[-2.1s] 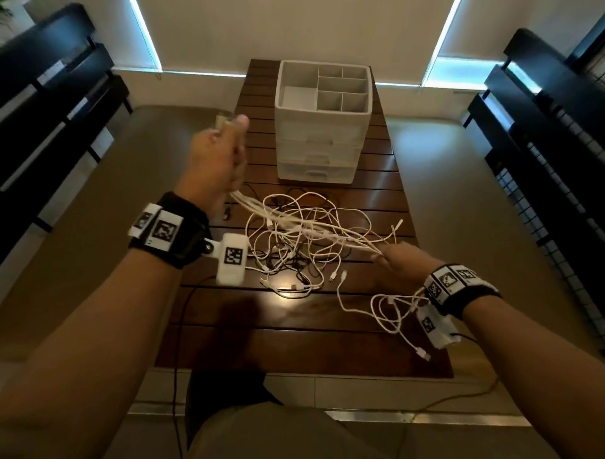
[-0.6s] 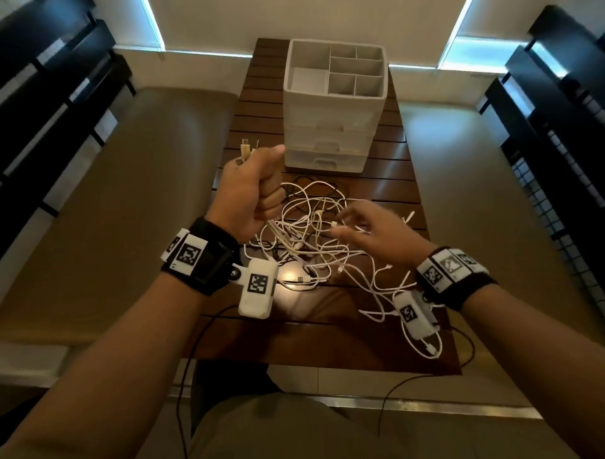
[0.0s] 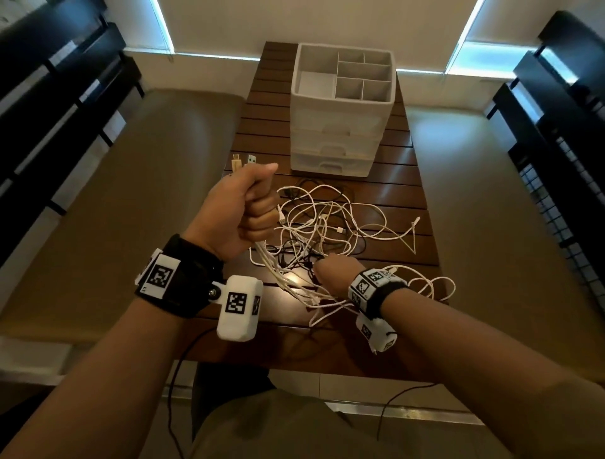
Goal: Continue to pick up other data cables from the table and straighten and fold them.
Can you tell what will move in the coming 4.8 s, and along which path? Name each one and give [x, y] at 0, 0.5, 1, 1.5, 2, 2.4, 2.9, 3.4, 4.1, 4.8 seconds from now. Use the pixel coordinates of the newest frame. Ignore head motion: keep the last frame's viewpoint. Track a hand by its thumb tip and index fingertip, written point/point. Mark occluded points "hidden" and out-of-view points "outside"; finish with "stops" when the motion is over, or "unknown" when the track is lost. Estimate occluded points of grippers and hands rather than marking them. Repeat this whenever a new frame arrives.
bundle of white data cables: [286, 281] [292, 281] [304, 246] [310, 213] [309, 169] [292, 179] [296, 195] [302, 197] [330, 212] [318, 192]
white USB cable: [317, 265] [321, 261] [324, 157] [323, 160] [313, 126] [354, 80] [379, 4] [354, 174] hidden hidden
left hand: [272, 168]/[246, 197] [279, 168]/[254, 197] [277, 130]/[265, 163] [338, 89]/[325, 102] outside/[275, 33] outside/[235, 35] [237, 10]/[224, 59] [235, 4]/[221, 67] [330, 45]/[298, 97] [288, 69]/[255, 119]
right hand: [322, 276]/[321, 271] [322, 264]/[326, 263] [323, 117]/[319, 121] [329, 117]/[327, 123] [318, 142]/[323, 158] [360, 104]/[350, 128] outside/[380, 9] [362, 253]/[367, 221] [329, 207]/[310, 147] [315, 200]/[340, 228]

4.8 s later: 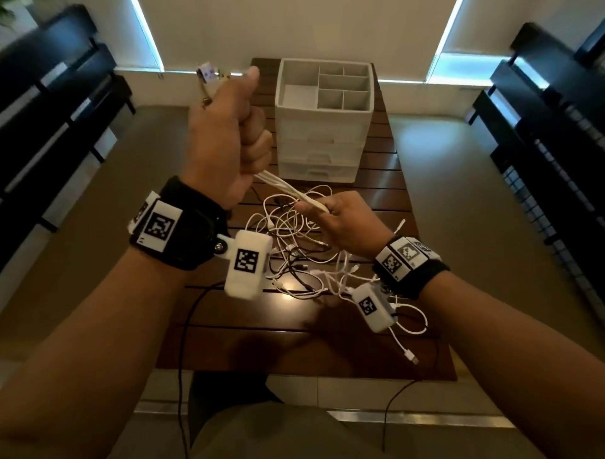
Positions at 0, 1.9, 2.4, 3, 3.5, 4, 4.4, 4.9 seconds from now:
bundle of white data cables: [298, 195] [248, 210] [252, 211] [286, 247] [299, 256] [270, 258] [246, 271] [249, 257]
thin beige USB cable: hidden [348, 265] [351, 265] [358, 169] [317, 191] [285, 184] [265, 162] [252, 184]
left hand: [262, 82]/[233, 128] [134, 38]/[110, 87] [154, 17]/[123, 76] [289, 132]/[297, 161] [300, 135]/[320, 157] [274, 138]/[282, 162] [245, 123]/[244, 157] [253, 130]/[254, 160]
right hand: [297, 203]/[323, 230] [360, 273]/[366, 285] [373, 273]/[381, 273] [389, 148]/[392, 157] [342, 231]/[344, 232] [364, 234]/[355, 236] [287, 276]/[278, 283] [308, 236]/[298, 242]

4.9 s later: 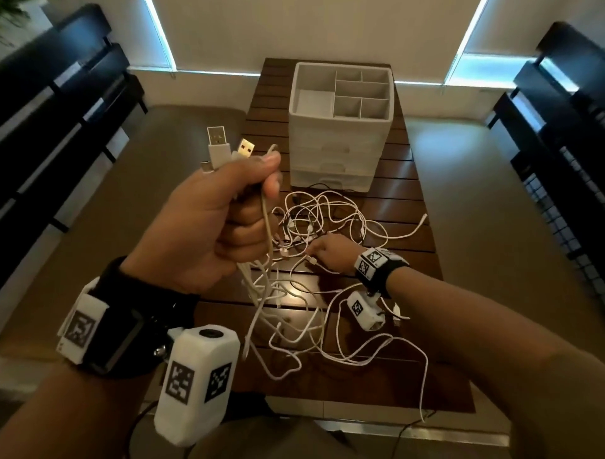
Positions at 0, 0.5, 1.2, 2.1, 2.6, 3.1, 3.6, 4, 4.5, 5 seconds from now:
bundle of white data cables: [263, 303] [275, 301] [309, 329] [311, 321] [302, 321] [308, 323] [321, 268] [320, 263] [319, 266] [297, 204]
thin beige USB cable: [268, 218] [286, 218] [354, 224] [353, 144] [354, 171] [352, 208] [344, 211] [326, 204] hidden hidden
left hand: [270, 159]/[270, 194] [290, 172]/[297, 201] [346, 256]/[354, 280] [338, 189]/[324, 214] [326, 181]/[319, 208] [343, 193]/[332, 214] [353, 173]/[343, 190] [327, 143]/[321, 175] [308, 128]/[283, 166] [230, 69]/[194, 109]
right hand: [320, 251]/[310, 256] [335, 230]/[324, 236] [371, 126]/[345, 141] [337, 212]/[354, 151] [371, 173]/[363, 177] [346, 217]/[339, 192] [339, 206]/[332, 221] [323, 198]/[327, 211] [294, 213]/[310, 240] [324, 235]/[344, 258]

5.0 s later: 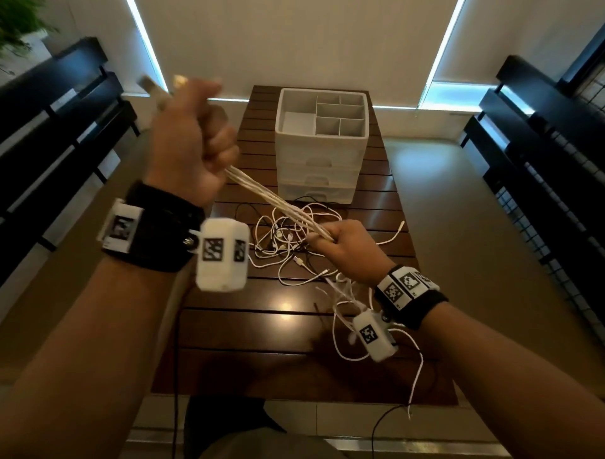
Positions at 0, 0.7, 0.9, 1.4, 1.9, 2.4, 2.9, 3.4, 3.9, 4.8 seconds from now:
bundle of white data cables: [282, 204] [304, 250] [302, 250] [306, 199] [293, 192] [269, 185] [286, 220] [287, 213] [276, 190] [295, 234]
left hand: [223, 90]/[192, 122] [334, 220]/[319, 247] [335, 231]/[315, 250] [283, 171]/[273, 197] [255, 154]/[249, 177] [260, 116]/[251, 149] [321, 162]/[303, 192] [297, 175]/[287, 202] [234, 144]/[227, 178] [303, 197]/[289, 223]
right hand: [308, 235]/[325, 255] [317, 234]/[325, 238] [320, 233]/[328, 241] [335, 251]/[353, 262] [349, 248]/[338, 255] [365, 293]/[355, 264] [301, 192]/[301, 194] [310, 201]/[319, 228] [331, 234]/[350, 257] [319, 287]/[331, 197]

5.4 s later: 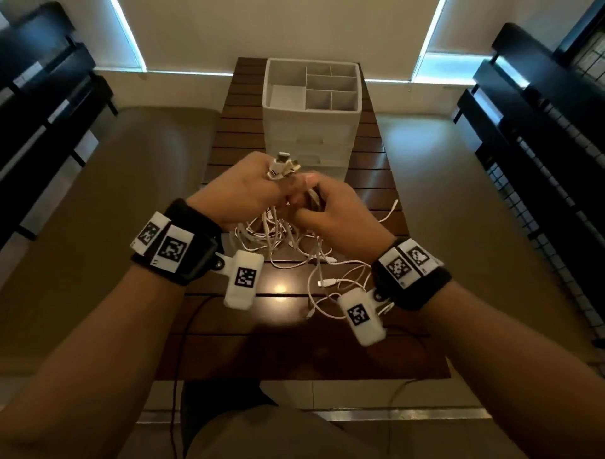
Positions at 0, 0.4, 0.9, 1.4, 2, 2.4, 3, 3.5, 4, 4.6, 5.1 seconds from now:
bundle of white data cables: [284, 213] [281, 170] [250, 178] [280, 217] [288, 223] [302, 261] [301, 253] [281, 262] [310, 250] [323, 252] [319, 251]
short black USB cable: hidden hidden hidden hidden [297, 232] [297, 232] [297, 232] [290, 230] [283, 148] [316, 106] [282, 178]
left hand: [311, 178]/[295, 205] [256, 130]/[244, 161] [183, 112]/[178, 145] [281, 174]/[260, 200] [202, 106]/[196, 140] [227, 155]/[200, 182] [246, 178]/[226, 192] [254, 195]/[238, 208] [254, 182]/[241, 198] [263, 158]/[247, 180] [296, 160]/[290, 174]
right hand: [284, 214]/[286, 197] [326, 214]/[346, 237] [377, 302]/[395, 311] [335, 267]/[339, 205] [358, 252]/[361, 258] [346, 305]/[349, 289] [351, 240]/[344, 239] [283, 222]/[301, 230] [306, 103]/[307, 112] [314, 79]/[309, 73] [292, 182]/[285, 177]

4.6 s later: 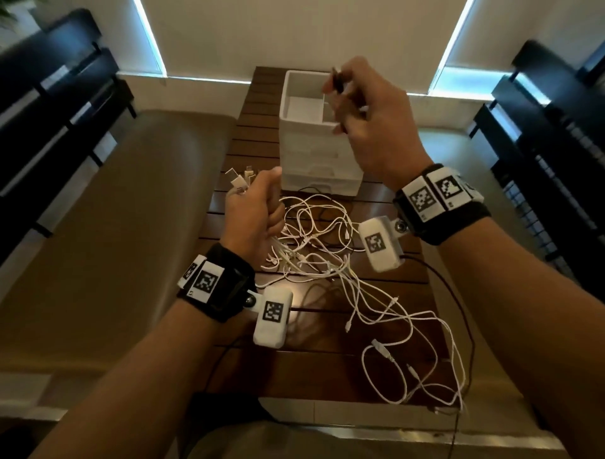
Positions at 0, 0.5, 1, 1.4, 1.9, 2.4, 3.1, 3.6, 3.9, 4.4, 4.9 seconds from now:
bundle of white data cables: [336, 273] [331, 270] [334, 278] [301, 241] [326, 276] [307, 258] [313, 273] [321, 299] [299, 271] [323, 304] [304, 307]
short black USB cable: [338, 128] [299, 198] [298, 212] [295, 227] [311, 270] [304, 260] [298, 266] [305, 287] [297, 270] [305, 290] [298, 295]
left hand: [279, 174]/[263, 197] [313, 177]/[306, 191] [291, 166]/[287, 190] [277, 153]/[274, 180] [271, 163]/[258, 192] [301, 182]/[273, 212] [237, 161]/[212, 191] [278, 196]/[255, 220] [293, 203]/[266, 225] [279, 215]/[256, 231] [278, 223]/[258, 242]
right hand: [335, 98]/[330, 91] [307, 199]/[301, 194] [303, 207]/[304, 213] [306, 236]/[311, 250] [327, 248]/[339, 236] [287, 262]/[312, 277] [368, 303]/[389, 321] [337, 302]/[329, 240] [280, 277]/[300, 289] [301, 277]/[302, 277] [301, 264]/[305, 258]

